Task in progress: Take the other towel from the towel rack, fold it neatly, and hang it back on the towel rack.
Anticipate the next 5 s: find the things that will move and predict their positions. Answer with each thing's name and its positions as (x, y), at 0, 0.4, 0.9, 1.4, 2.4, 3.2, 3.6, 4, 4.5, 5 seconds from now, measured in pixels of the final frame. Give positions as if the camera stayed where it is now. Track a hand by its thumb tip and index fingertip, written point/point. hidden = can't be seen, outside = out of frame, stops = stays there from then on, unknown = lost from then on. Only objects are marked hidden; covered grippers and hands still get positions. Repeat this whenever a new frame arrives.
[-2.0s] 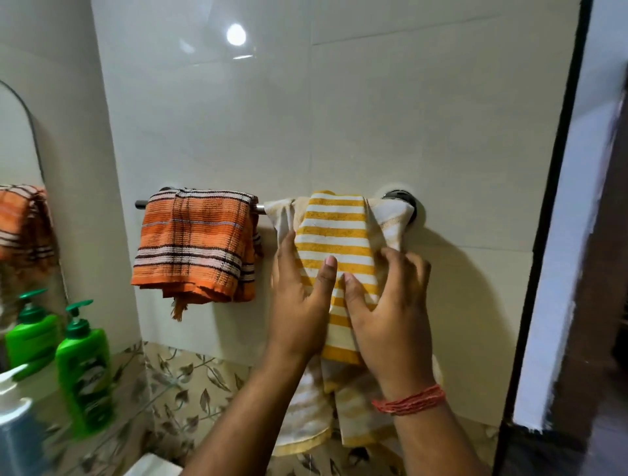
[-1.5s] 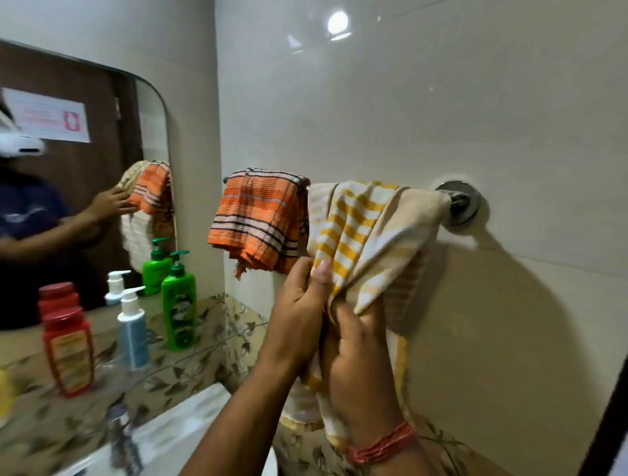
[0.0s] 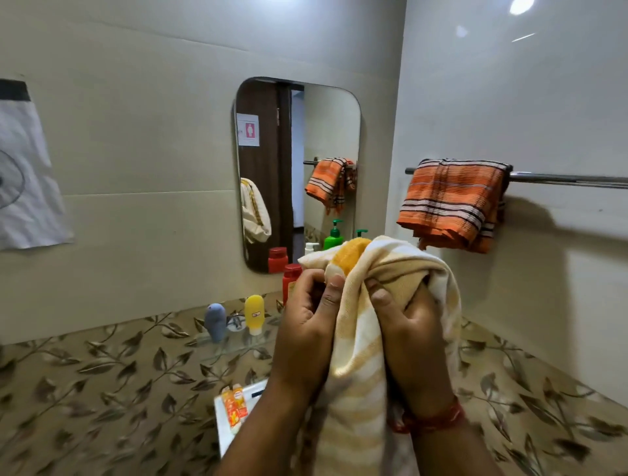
yellow and white striped towel: (361, 339) (399, 337) (445, 360) (436, 411) (446, 399) (420, 359) (438, 353) (389, 346) (392, 342) (402, 345)
left hand: (338, 274)/(350, 274) (383, 252)/(382, 247) (420, 263)/(425, 256) (415, 278)/(421, 270) (386, 237)/(398, 242) (330, 192)/(351, 188) (420, 219)/(381, 174) (277, 195)/(310, 190) (282, 199)/(303, 210) (331, 205)/(337, 220)
right hand: (373, 285)/(378, 263) (419, 274)/(399, 258) (472, 317)/(460, 338) (418, 281)/(407, 270) (432, 250)/(423, 262) (434, 234)/(417, 252) (411, 213)/(408, 229) (408, 244)/(398, 258) (411, 251)/(392, 259) (400, 243)/(390, 251)

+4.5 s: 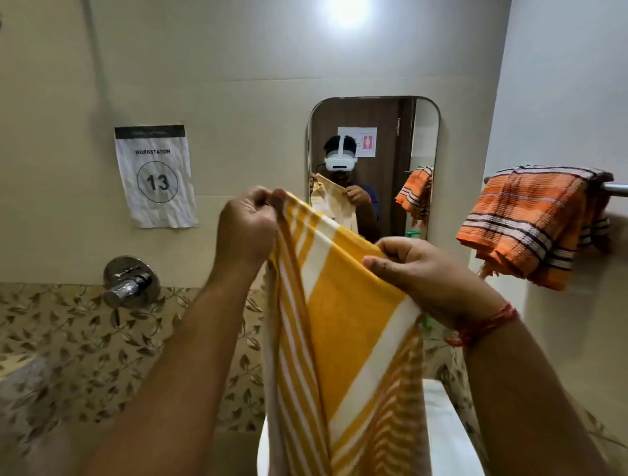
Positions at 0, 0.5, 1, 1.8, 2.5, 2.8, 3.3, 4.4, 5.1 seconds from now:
yellow and white striped towel: (345, 343) (352, 349) (354, 350) (349, 349) (348, 364) (338, 351) (333, 344) (341, 368) (329, 372)
left hand: (270, 202)/(285, 211) (307, 209)/(313, 222) (358, 242)/(368, 227) (332, 217)/(338, 233) (345, 240)/(349, 251) (249, 215)/(265, 215) (247, 204)/(263, 210) (320, 220)/(330, 207) (341, 214)/(347, 215)
right hand: (364, 257)/(359, 265) (359, 248)/(356, 256) (347, 240)/(335, 243) (356, 231)/(350, 241) (345, 234)/(343, 245) (401, 274)/(396, 291) (450, 283)/(435, 273) (357, 211)/(365, 202) (343, 224)/(356, 211)

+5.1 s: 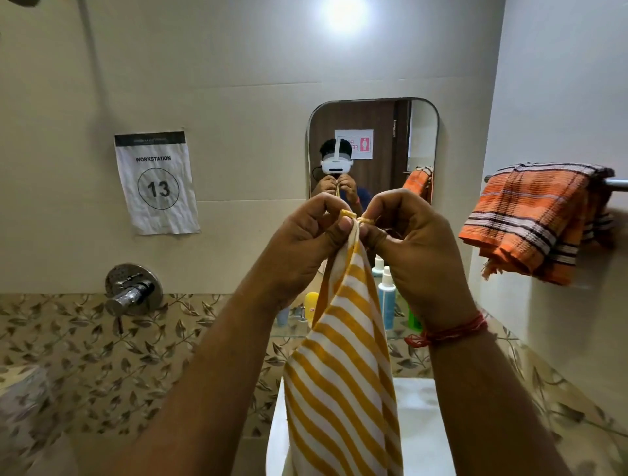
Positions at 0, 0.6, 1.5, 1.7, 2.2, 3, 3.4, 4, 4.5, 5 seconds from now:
yellow and white striped towel: (343, 373) (342, 378) (346, 381) (346, 376) (325, 386) (305, 395) (317, 414) (338, 410) (314, 395) (313, 404)
left hand: (350, 216)/(355, 216) (352, 231)/(346, 233) (358, 233)/(354, 235) (337, 227)/(333, 232) (239, 214)/(237, 217) (210, 204)/(209, 210) (310, 245)/(306, 242) (327, 242)/(328, 237) (311, 230)/(310, 225) (311, 239)/(310, 235)
right hand: (352, 225)/(366, 212) (350, 253)/(355, 242) (351, 272)/(337, 280) (349, 284)/(337, 302) (369, 358)/(387, 380) (360, 385)/(372, 409) (332, 318)/(326, 325) (331, 289)/(329, 274) (337, 298)/(336, 286) (321, 309)/(320, 298)

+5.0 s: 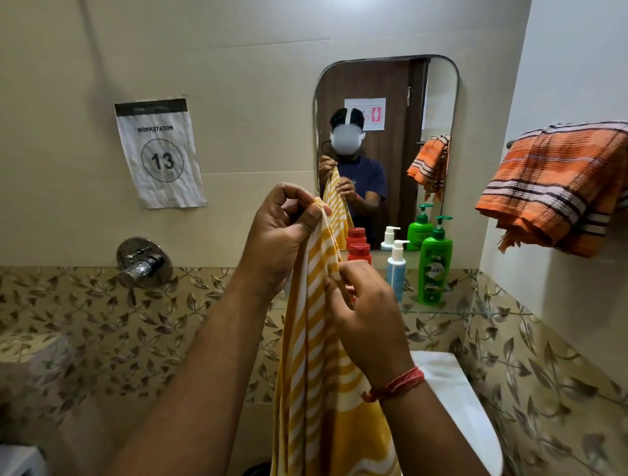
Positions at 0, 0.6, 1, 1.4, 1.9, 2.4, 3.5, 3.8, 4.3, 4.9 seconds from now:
yellow and white striped towel: (319, 373) (326, 365) (348, 388) (358, 402) (339, 369) (315, 380) (357, 405) (355, 408) (326, 403) (351, 409)
left hand: (317, 207)/(316, 202) (290, 207)/(289, 204) (349, 252)/(351, 261) (359, 300)/(368, 282) (282, 228)/(285, 244) (317, 226)/(318, 239) (359, 291)/(370, 285) (359, 298)/(358, 296) (338, 272)/(341, 279) (357, 305)/(372, 275)
right hand: (328, 280)/(326, 269) (362, 311)/(347, 322) (342, 278)/(344, 285) (347, 291)/(349, 297) (382, 310)/(368, 321) (329, 325)/(318, 317) (343, 304)/(350, 298) (359, 308)/(364, 305) (361, 356)/(348, 354) (344, 324)/(338, 332)

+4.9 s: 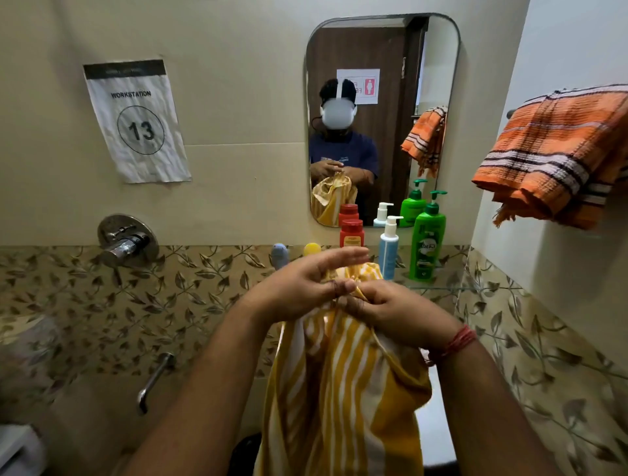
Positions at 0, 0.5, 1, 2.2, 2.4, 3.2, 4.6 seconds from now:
yellow and white striped towel: (343, 383) (351, 393) (316, 363) (332, 372) (330, 369) (350, 379) (301, 372)
left hand: (351, 280)/(366, 249) (352, 291)/(352, 295) (312, 240)/(311, 251) (339, 242)/(339, 230) (334, 249)/(338, 234) (334, 259)/(346, 253) (304, 240)/(314, 236)
right hand: (337, 299)/(330, 308) (348, 314)/(348, 322) (396, 295)/(382, 306) (336, 253)/(344, 258) (333, 256)/(345, 260) (341, 266)/(352, 265) (313, 277)/(308, 278)

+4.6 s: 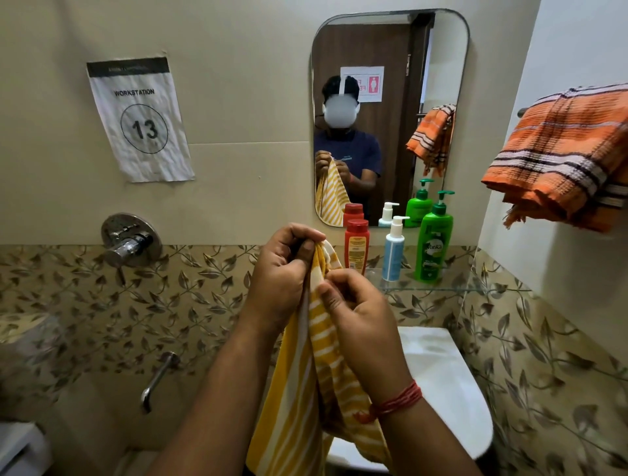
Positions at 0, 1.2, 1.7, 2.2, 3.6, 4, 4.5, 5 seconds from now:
yellow and white striped towel: (309, 378) (290, 355) (290, 362) (295, 366) (317, 412) (314, 414) (311, 394) (384, 386)
left hand: (311, 242)/(323, 238) (227, 222)/(232, 213) (218, 232)/(222, 223) (205, 238)/(209, 225) (203, 258)/(212, 250) (208, 237)/(215, 225) (220, 229)/(227, 218) (225, 232)/(236, 225)
right hand: (322, 281)/(317, 281) (369, 351)/(353, 350) (360, 347)/(371, 356) (383, 355)/(395, 360) (457, 339)/(456, 355) (453, 355)/(451, 374) (440, 401)/(449, 419) (502, 253)/(504, 237)

